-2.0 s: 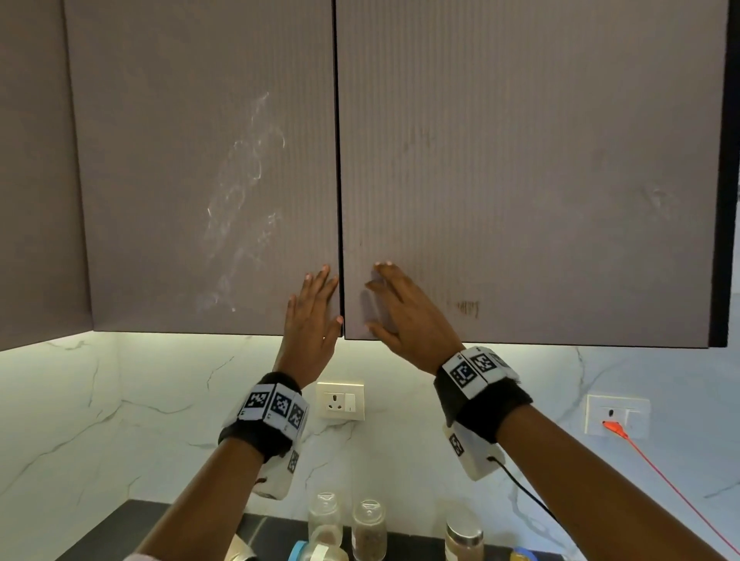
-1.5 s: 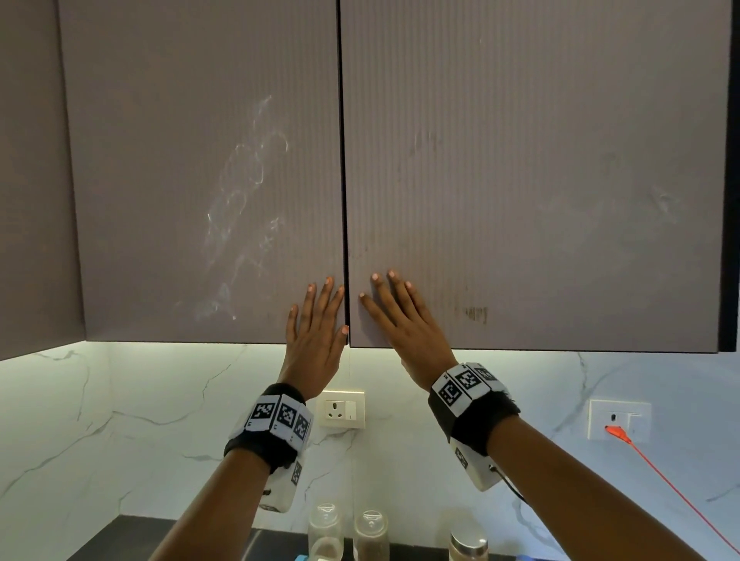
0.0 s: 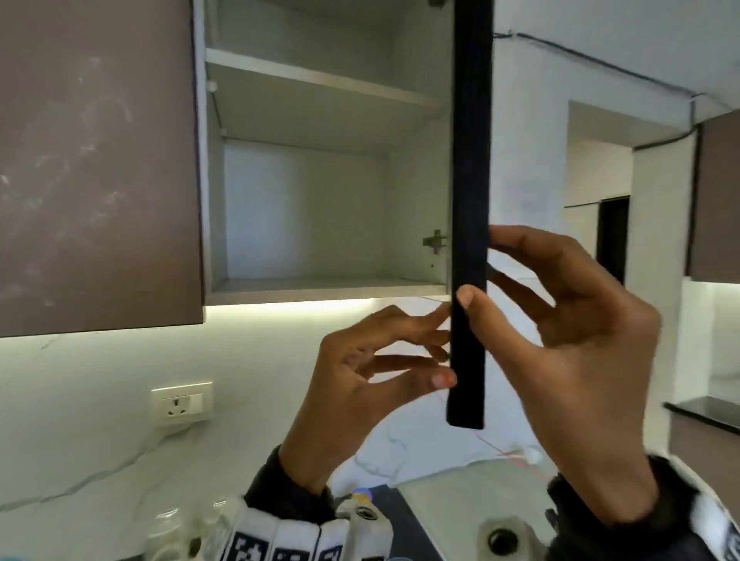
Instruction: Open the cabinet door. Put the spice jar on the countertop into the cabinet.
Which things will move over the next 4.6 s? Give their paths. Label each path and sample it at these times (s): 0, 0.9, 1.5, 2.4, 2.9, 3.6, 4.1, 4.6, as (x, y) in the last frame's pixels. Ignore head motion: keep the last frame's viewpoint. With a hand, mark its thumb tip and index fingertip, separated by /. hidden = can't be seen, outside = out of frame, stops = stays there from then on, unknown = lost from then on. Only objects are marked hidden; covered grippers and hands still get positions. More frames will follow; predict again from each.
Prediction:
brown cabinet door: (471, 208) (598, 163) (640, 201) (478, 208) stops
large steel-lid jar of green seeds: hidden hidden hidden outside outside (334, 521) (322, 318) (308, 252)
wide dark-lid jar of brown powder: hidden hidden hidden outside outside (385, 493) (387, 302) (378, 255)
left hand: (465, 387)/(466, 320) (728, 374)/outside (596, 342)/(600, 314) outside outside (345, 535)/(317, 485) (333, 306)/(308, 282) (319, 238)/(294, 219)
right hand: (464, 292)/(488, 236) outside (637, 312)/(630, 283) outside/(383, 547) outside/(388, 551) (378, 507)/(378, 460) (376, 289)/(383, 275) (362, 237)/(374, 233)

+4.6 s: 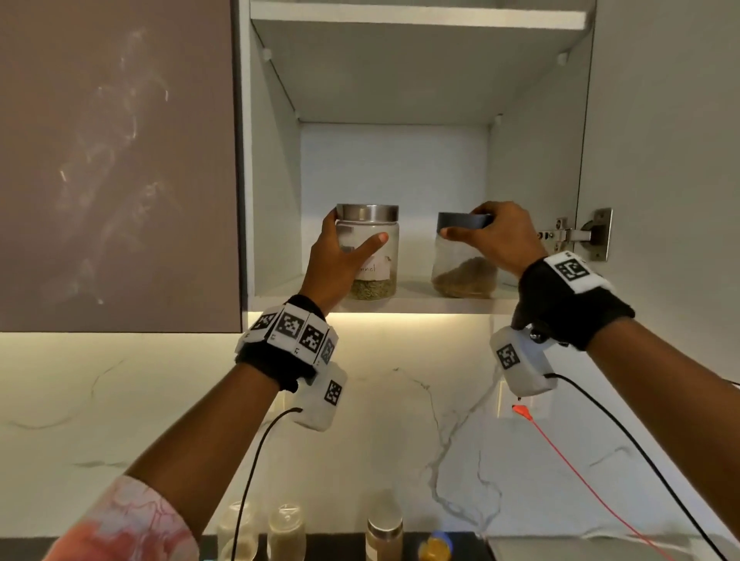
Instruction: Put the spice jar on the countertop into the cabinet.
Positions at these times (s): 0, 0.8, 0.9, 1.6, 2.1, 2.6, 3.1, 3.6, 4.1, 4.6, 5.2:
large steel-lid jar of green seeds: (367, 251) (377, 252) (377, 252) (378, 253) (378, 252) (390, 252) (429, 252) (429, 253) (427, 253) stops
left hand: (380, 232)/(352, 208) (391, 251)/(350, 228) (389, 252)/(353, 228) (387, 255)/(368, 231) (389, 254)/(368, 235) (380, 255)/(380, 258) (385, 284)/(373, 297) (388, 282)/(385, 285) (391, 283)/(387, 286) (395, 285)/(379, 300) outside
right hand: (443, 231)/(463, 224) (466, 237)/(478, 229) (470, 236)/(477, 229) unknown

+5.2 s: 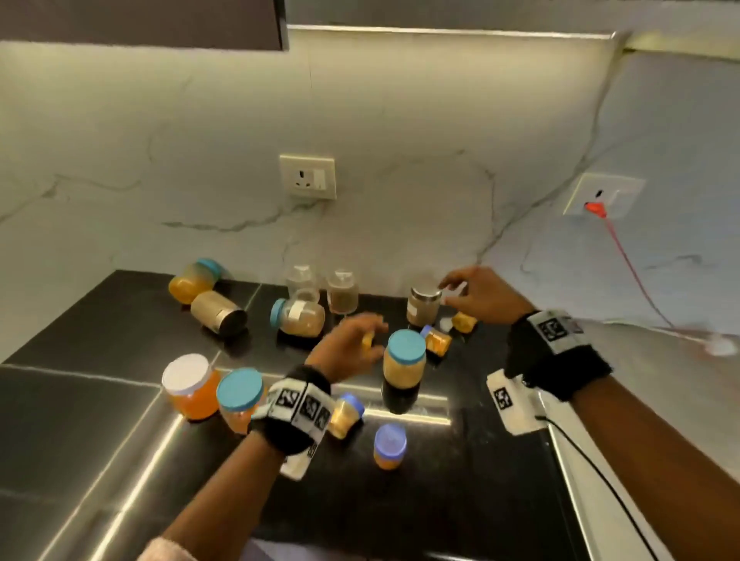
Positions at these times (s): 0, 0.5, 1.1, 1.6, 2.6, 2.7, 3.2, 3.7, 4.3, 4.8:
teal-lid jar of tan powder: (405, 359) (399, 358) (405, 383) (406, 361) outside outside outside outside outside outside
teal-lid jar of orange powder: (240, 399) (240, 399) (240, 390) (258, 395) outside outside outside outside stops
left hand: (382, 351)/(386, 326) (351, 435)/(358, 415) (271, 400)/(265, 366) (281, 391)/(259, 362) outside outside outside outside outside outside
right hand: (442, 300)/(439, 292) (401, 368)/(403, 323) (395, 382)/(402, 344) (396, 364)/(405, 325) outside outside outside outside outside outside

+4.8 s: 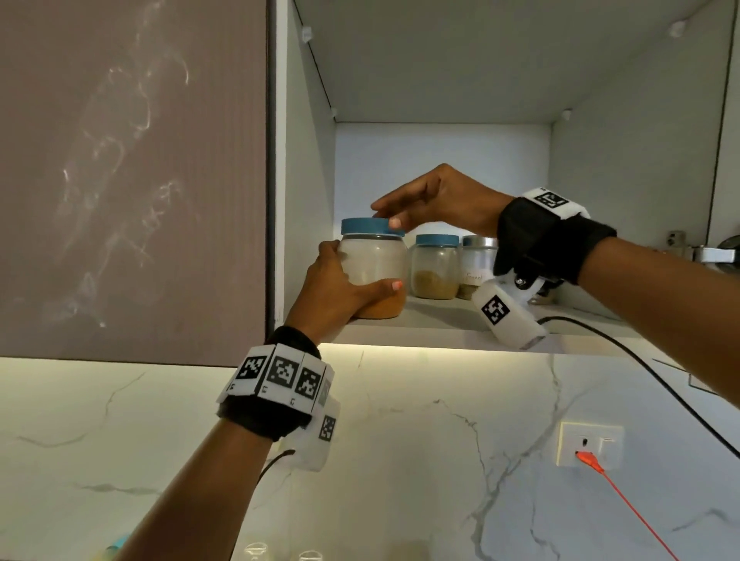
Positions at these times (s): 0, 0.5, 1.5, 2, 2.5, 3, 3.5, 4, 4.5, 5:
teal-lid jar of orange powder: (372, 268) (389, 268) (384, 266) (380, 272) stops
small blue-lid jar of beige powder: outside outside outside outside outside outside outside outside outside (308, 355)
small blue-lid jar of amber spice: outside outside outside outside outside outside outside outside outside (439, 292)
left hand: (394, 280)/(348, 240) (361, 299)/(348, 320) (360, 303)/(354, 305) (361, 305)/(355, 304) (368, 325)/(362, 344) outside outside outside outside (336, 369)/(291, 304)
right hand: (391, 221)/(371, 201) (400, 242)/(383, 220) (378, 251)/(377, 223) (374, 247)/(388, 240) (408, 292)/(407, 292) outside outside outside outside/(410, 535) (415, 293)/(435, 252)

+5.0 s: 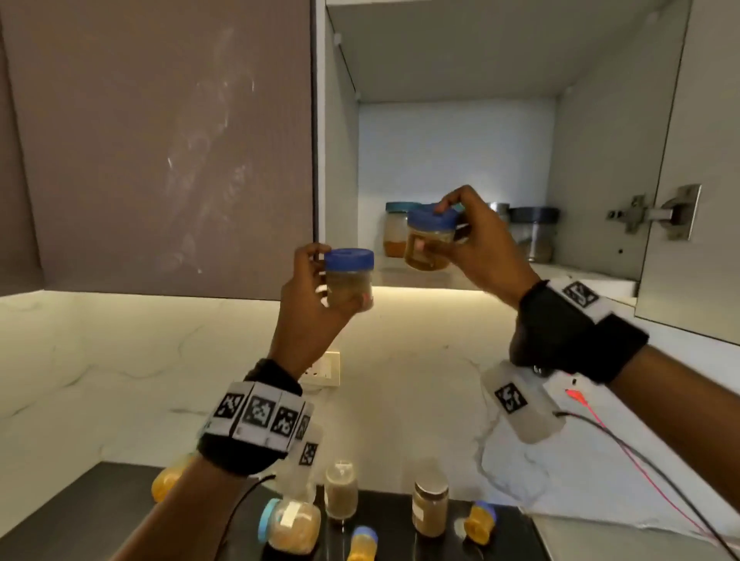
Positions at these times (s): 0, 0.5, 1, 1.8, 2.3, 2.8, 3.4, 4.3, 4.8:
small blue-lid jar of beige powder: (349, 279) (342, 248) (341, 250) (340, 249) (344, 252) (356, 246) (359, 243) stops
small blue-lid jar of amber spice: (430, 237) (377, 241) (369, 238) (362, 230) (359, 227) hidden hidden hidden hidden
left hand: (366, 294)/(335, 250) (361, 259)/(335, 224) (360, 267)/(336, 225) (364, 269)/(339, 231) (359, 267)/(335, 227) (375, 255)/(347, 217) (358, 282)/(361, 261) (363, 279)/(358, 264) (361, 419)/(366, 394)
right hand: (419, 244)/(434, 215) (385, 249)/(376, 227) (378, 231)/(380, 227) (384, 228)/(372, 217) (374, 212)/(364, 212) (362, 232)/(351, 227) (371, 231)/(368, 228) (369, 220)/(362, 222) (400, 387)/(399, 395)

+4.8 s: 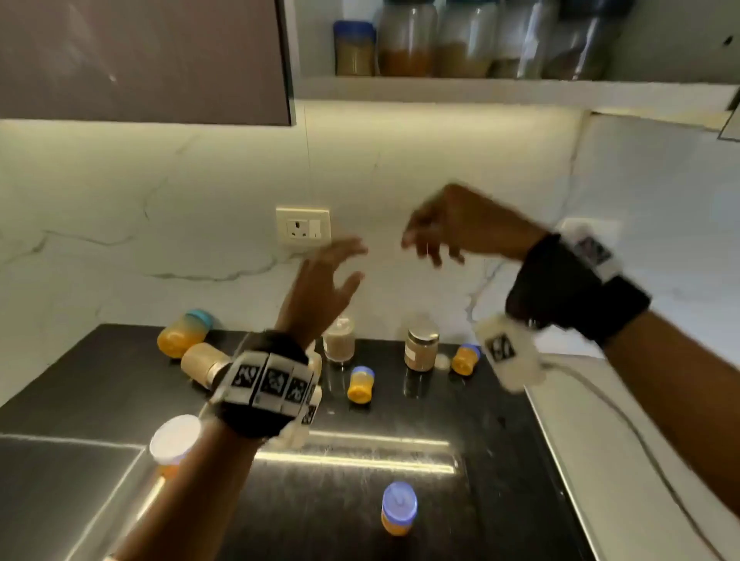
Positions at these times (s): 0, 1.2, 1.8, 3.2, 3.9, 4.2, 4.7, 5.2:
small blue-lid jar of orange-brown spice: (399, 508) (430, 390) (432, 332) (341, 38) (344, 1) hidden hidden hidden
small blue-lid jar of yellow powder: (361, 385) (364, 376) (361, 328) (300, 38) (300, 31) (319, 16) (351, 14) (337, 30)
left hand: (359, 275)/(364, 248) (377, 393)/(366, 365) (372, 344)/(359, 309) (330, 103)/(295, 27) (337, 78)/(297, 24) (349, 58)/outside (312, 88)/(268, 2) (308, 94)/(266, 4)
right hand: (406, 237)/(404, 247) (431, 411)/(431, 384) (422, 340)/(430, 318) (329, 69)/(346, 46) (342, 29)/(338, 14) (327, 8)/(319, 1) (357, 12)/outside (347, 50)/outside

